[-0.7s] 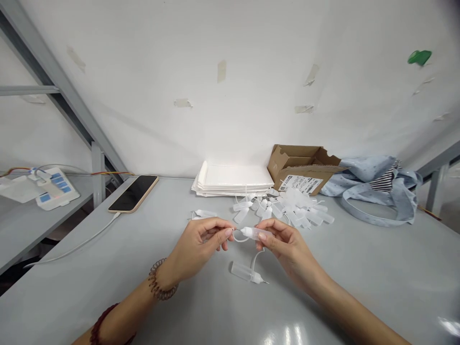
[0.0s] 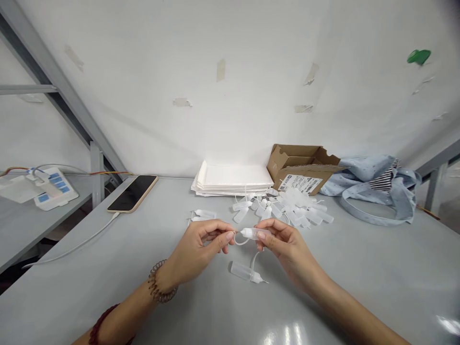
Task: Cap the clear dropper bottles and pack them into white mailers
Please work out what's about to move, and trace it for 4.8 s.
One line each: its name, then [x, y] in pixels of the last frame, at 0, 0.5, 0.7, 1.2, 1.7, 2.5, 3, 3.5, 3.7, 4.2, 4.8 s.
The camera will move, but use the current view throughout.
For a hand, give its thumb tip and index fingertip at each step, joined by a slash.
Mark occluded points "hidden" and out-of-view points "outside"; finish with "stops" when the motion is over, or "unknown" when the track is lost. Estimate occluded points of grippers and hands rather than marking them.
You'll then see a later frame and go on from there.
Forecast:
clear dropper bottle: [254, 234] [256, 234] [257, 235] [255, 239] [255, 239] [255, 241] [253, 241] [214, 219] [212, 229] hidden hidden
clear dropper bottle: [245, 272] [245, 272] [245, 272] [245, 272] [245, 272] [245, 272] [245, 272] [244, 275] [246, 272] [265, 226] [261, 228]
left hand: [233, 234]/[238, 240] [234, 237]/[238, 245] [235, 240]/[239, 246] [234, 240]/[237, 250] [234, 242]/[238, 251] [235, 244]/[237, 253] [231, 240]/[233, 250] [202, 212]/[200, 221] [202, 223]/[197, 233] [227, 231]/[232, 224] [240, 248]/[243, 248]
right hand: [258, 232]/[257, 232] [256, 234]/[258, 232] [256, 236]/[257, 234] [253, 237]/[255, 237] [253, 238]/[254, 239] [253, 238]/[253, 241] [251, 240]/[252, 238] [239, 284]/[236, 274] [240, 279]/[237, 271] [272, 220]/[265, 219] [267, 221]/[261, 226]

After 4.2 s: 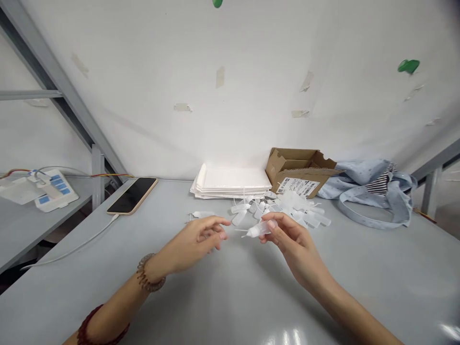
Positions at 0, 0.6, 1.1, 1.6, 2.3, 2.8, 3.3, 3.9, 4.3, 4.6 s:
clear dropper bottle: [262, 228] [258, 230] [259, 227] [252, 234] [250, 237] [251, 237] [250, 237] [251, 238] [251, 242] [250, 245]
left hand: [225, 233]/[230, 226] [237, 250]/[240, 250] [235, 240]/[238, 247] [229, 235]/[237, 243] [230, 237]/[237, 250] [230, 237]/[237, 249] [230, 238]/[235, 253] [230, 240]/[238, 252] [229, 245]/[236, 254] [226, 247]/[232, 256]
right hand: [269, 222]/[262, 221] [264, 223]/[258, 228] [265, 222]/[264, 231] [258, 230]/[258, 235] [255, 232]/[257, 238] [256, 233]/[257, 239] [257, 234]/[258, 239] [256, 233]/[258, 238] [253, 239]/[257, 240] [251, 243]/[256, 243]

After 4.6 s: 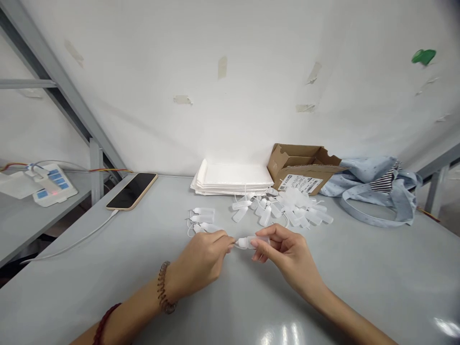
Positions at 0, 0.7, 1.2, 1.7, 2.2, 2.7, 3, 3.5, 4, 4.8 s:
clear dropper bottle: [252, 242] [253, 235] [251, 238] [251, 239] [242, 247] [215, 246] [215, 239] hidden hidden hidden
clear dropper bottle: hidden hidden hidden hidden [290, 237] [287, 234] [284, 235] [267, 230] [264, 235] [252, 252]
left hand: [227, 244]/[233, 253] [230, 236]/[236, 240] [229, 239]/[235, 245] [230, 241]/[235, 247] [225, 249]/[222, 260] [202, 250]/[188, 259] [202, 241]/[185, 246] [234, 242]/[237, 221] [232, 234]/[233, 240] [236, 242]/[242, 250]
right hand: [253, 241]/[257, 241] [258, 228]/[257, 236] [255, 233]/[254, 238] [252, 233]/[254, 239] [247, 237]/[247, 243] [283, 237]/[285, 228] [285, 239]/[283, 236] [264, 230]/[258, 233] [260, 233]/[255, 240] [246, 250]/[240, 256]

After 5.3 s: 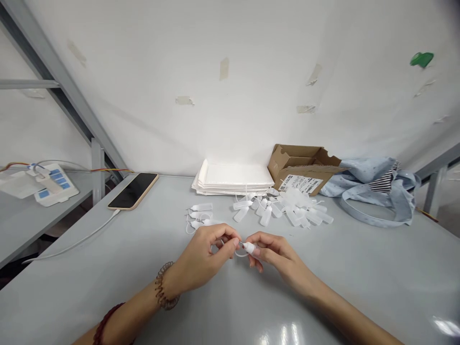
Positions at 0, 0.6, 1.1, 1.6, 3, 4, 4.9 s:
clear dropper bottle: [255, 250] [254, 251] [254, 251] [252, 238] [250, 243] [250, 245] [220, 237]
left hand: [237, 240]/[241, 249] [237, 243]/[241, 252] [238, 245]/[241, 255] [231, 228]/[233, 235] [233, 237]/[231, 247] [232, 238]/[230, 249] [207, 229]/[197, 242]
right hand: [251, 247]/[244, 254] [248, 249]/[238, 251] [247, 250]/[237, 252] [253, 244]/[242, 246] [248, 249]/[248, 257] [245, 250]/[245, 259] [267, 221]/[259, 219]

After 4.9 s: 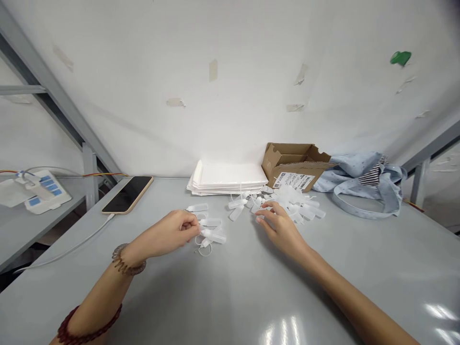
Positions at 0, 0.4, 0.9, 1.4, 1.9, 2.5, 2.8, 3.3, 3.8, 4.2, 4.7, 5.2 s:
clear dropper bottle: [213, 236] [215, 248] [214, 259] [217, 247] [221, 255] [201, 243] [201, 239] hidden hidden hidden hidden hidden
clear dropper bottle: [262, 215] [265, 219] [267, 223] [265, 222] [266, 222] [265, 224] [262, 224] [256, 230] [255, 236] [251, 241] stops
left hand: [202, 229]/[192, 242] [198, 247]/[188, 257] [191, 274]/[185, 287] [197, 257]/[190, 270] [198, 267]/[191, 278] [177, 254]/[167, 261] [182, 252]/[166, 259] [229, 242]/[228, 236] [226, 231]/[227, 237] [227, 232]/[231, 236] stops
right hand: [261, 218]/[254, 216] [262, 223]/[260, 223] [263, 228]/[264, 221] [261, 227]/[264, 225] [260, 226]/[264, 225] [262, 225]/[263, 224] [259, 225]/[259, 225] [251, 234]/[252, 226] [250, 239]/[250, 231] [249, 245]/[247, 236] stops

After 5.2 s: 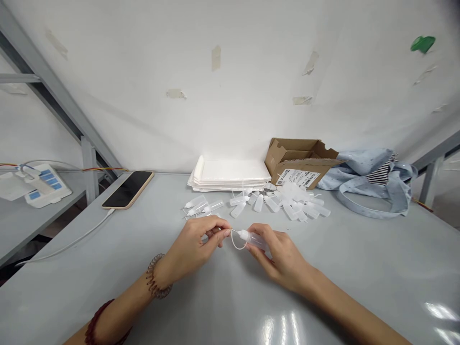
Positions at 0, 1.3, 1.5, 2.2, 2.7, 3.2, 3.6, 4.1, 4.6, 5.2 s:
clear dropper bottle: [254, 240] [253, 246] [252, 247] [251, 248] [250, 248] [250, 248] [249, 250] [233, 230] [222, 238] [216, 235]
left hand: [228, 230]/[233, 235] [230, 238]/[234, 246] [231, 240]/[235, 248] [232, 242]/[237, 251] [224, 246]/[236, 244] [227, 242]/[231, 253] [229, 246]/[232, 258] [213, 231]/[211, 244] [200, 249]/[190, 250] [191, 254]/[186, 249]
right hand: [251, 245]/[249, 238] [248, 251]/[243, 244] [247, 252]/[243, 247] [248, 254]/[243, 250] [245, 253]/[241, 246] [246, 253]/[241, 248] [244, 256]/[239, 250] [254, 232]/[249, 230] [264, 220]/[256, 216] [265, 217]/[258, 209]

